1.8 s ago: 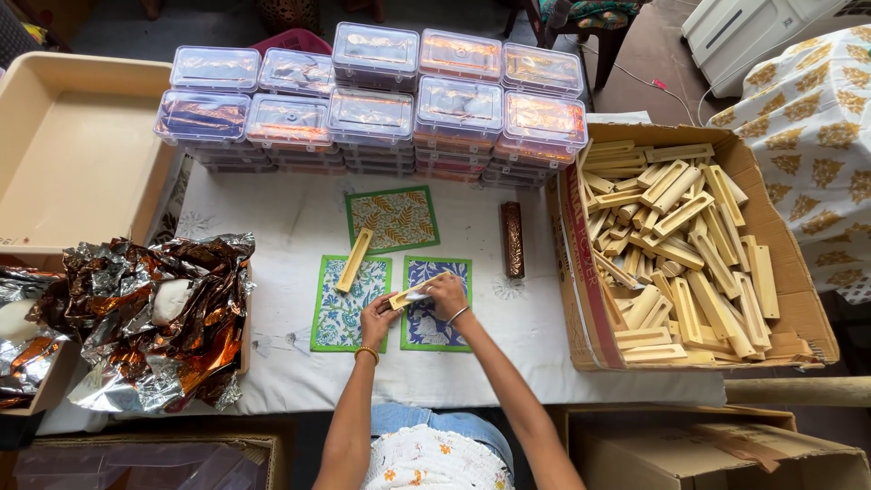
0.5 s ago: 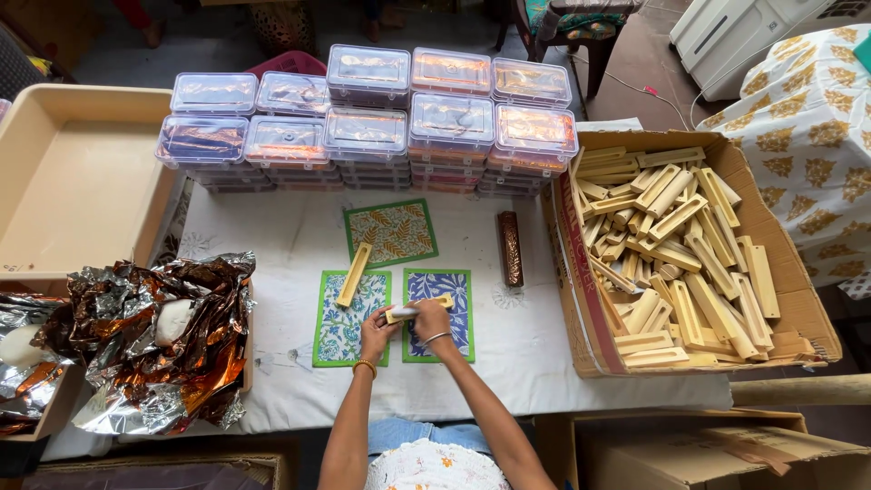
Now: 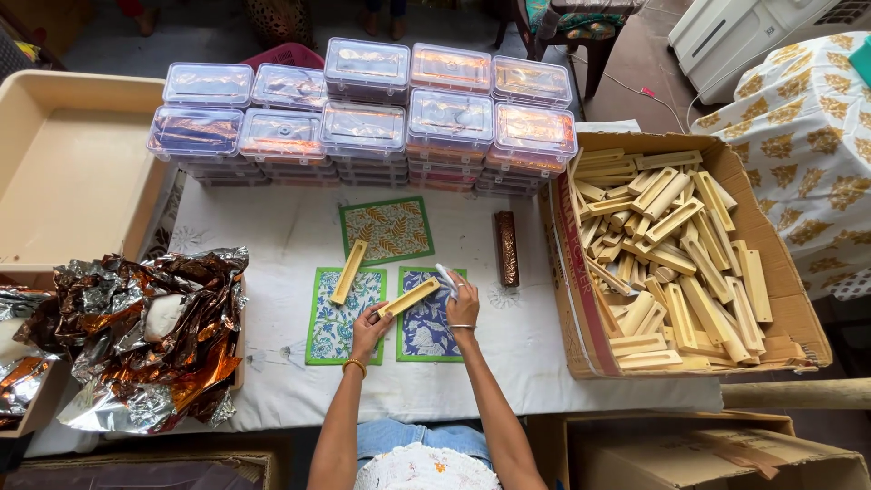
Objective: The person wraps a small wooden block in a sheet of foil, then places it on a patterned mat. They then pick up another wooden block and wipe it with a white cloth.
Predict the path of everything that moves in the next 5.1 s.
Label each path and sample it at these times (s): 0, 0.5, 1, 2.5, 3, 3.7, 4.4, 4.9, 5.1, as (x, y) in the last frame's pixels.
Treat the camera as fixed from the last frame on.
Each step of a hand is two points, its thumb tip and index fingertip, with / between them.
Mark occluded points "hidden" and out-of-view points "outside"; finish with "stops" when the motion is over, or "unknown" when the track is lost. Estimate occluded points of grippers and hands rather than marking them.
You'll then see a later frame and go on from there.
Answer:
white cloth: (445, 276) (390, 305) (418, 281) (410, 285) (391, 298) (403, 289) (415, 274) (392, 291) (383, 311)
left hand: (390, 313)/(388, 301) (382, 311)/(385, 304) (383, 312)/(385, 301) (373, 306)/(384, 302) (369, 304)/(384, 305) (381, 308)/(387, 301) (392, 319)/(384, 299) (385, 312)/(386, 305) (378, 312)/(382, 306)
right hand: (455, 292)/(450, 269) (400, 321)/(381, 298) (430, 306)/(415, 269) (430, 307)/(401, 278) (403, 321)/(384, 291) (399, 299)/(401, 274) (420, 281)/(419, 260) (402, 300)/(393, 281) (396, 324)/(375, 305)

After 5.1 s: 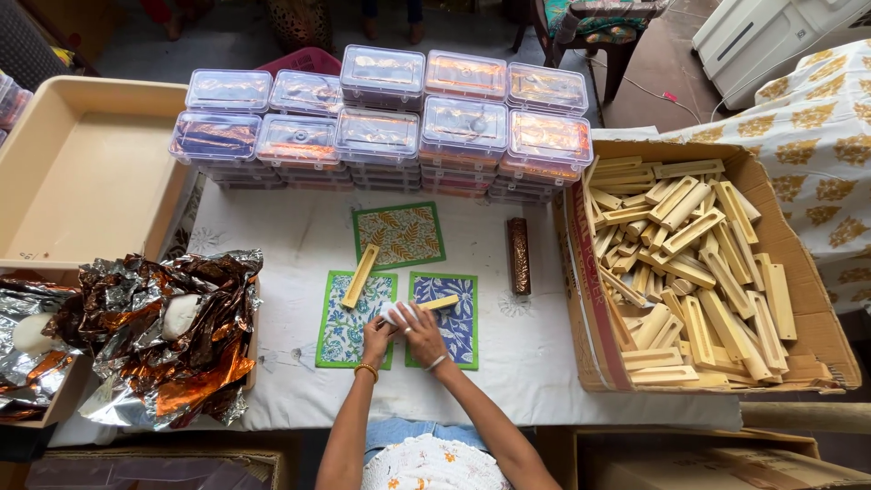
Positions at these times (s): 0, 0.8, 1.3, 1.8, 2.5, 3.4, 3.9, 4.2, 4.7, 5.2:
white cloth: (397, 314) (399, 307) (392, 312) (440, 286) (430, 282) (432, 284) (396, 312) (432, 277) (398, 310) (430, 277)
right hand: (410, 328)/(390, 308) (407, 324)/(396, 298) (408, 319)/(393, 302) (441, 302)/(427, 281) (441, 293)/(425, 279) (430, 296)/(428, 280) (402, 326)/(388, 306) (434, 288)/(428, 269) (400, 323)/(390, 303) (437, 283)/(435, 265)

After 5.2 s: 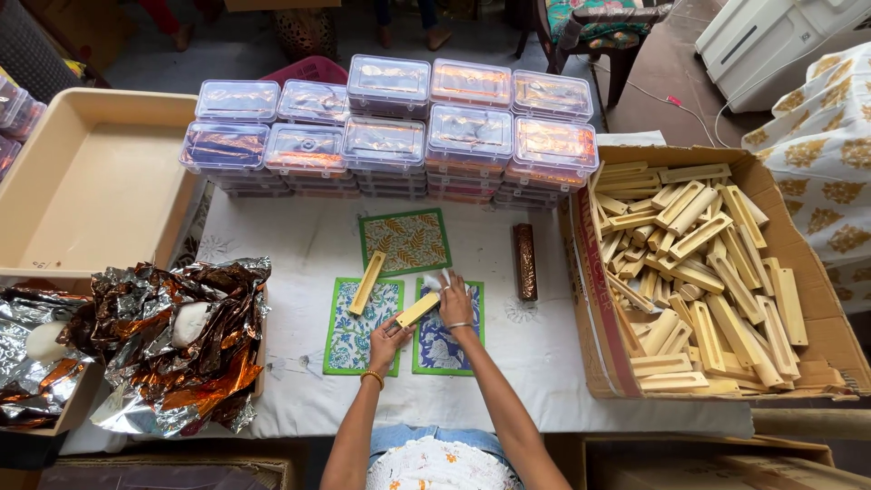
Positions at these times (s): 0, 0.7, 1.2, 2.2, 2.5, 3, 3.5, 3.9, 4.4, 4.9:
grooved wooden block: (419, 308) (417, 306) (423, 297) (424, 299) (427, 303) (428, 308) (437, 329) (429, 337) (439, 334) (436, 326)
white cloth: (434, 283) (428, 278) (399, 314) (424, 284) (433, 272) (453, 290) (461, 292) (450, 296) (455, 298) (461, 288)
left hand: (408, 326)/(403, 309) (398, 316)/(406, 320) (390, 313)/(404, 320) (407, 318)/(412, 317) (417, 322)/(416, 321) (424, 315)/(434, 327) (428, 333)/(430, 355) (424, 332)/(424, 355) (437, 336)/(425, 356) (434, 327)/(434, 348)
right hand: (441, 289)/(439, 271) (433, 286)/(427, 271) (407, 324)/(391, 307) (418, 297)/(412, 284) (439, 276)/(435, 267) (466, 292)/(448, 288) (469, 284)/(450, 275) (439, 299)/(430, 307) (445, 298)/(438, 306) (456, 282)/(446, 284)

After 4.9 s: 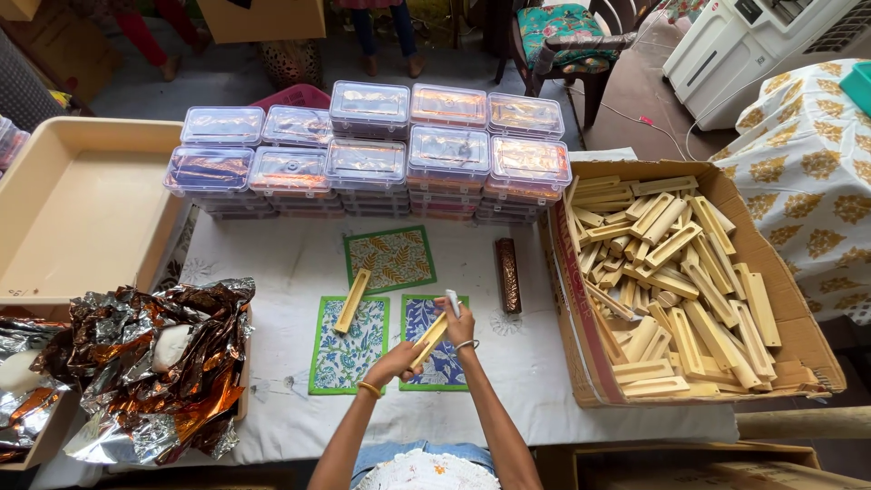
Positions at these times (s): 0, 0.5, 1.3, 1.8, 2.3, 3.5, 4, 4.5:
grooved wooden block: (429, 340) (396, 301) (424, 308) (437, 327) (438, 337) (414, 336) (421, 325) (425, 344)
white cloth: (452, 301) (452, 314) (421, 318) (434, 308) (462, 302) (447, 306) stops
left hand: (427, 341)/(427, 362) (399, 312)/(406, 322) (419, 327)/(414, 333) (428, 326)/(437, 352) (426, 338)/(434, 368) (402, 333)/(406, 345) (418, 328)/(404, 329) (413, 341)/(419, 363)
right hand: (446, 295)/(437, 298) (458, 308)/(452, 297) (432, 304)/(413, 308) (447, 296)/(428, 303) (462, 289)/(451, 294) (454, 295)/(444, 297) stops

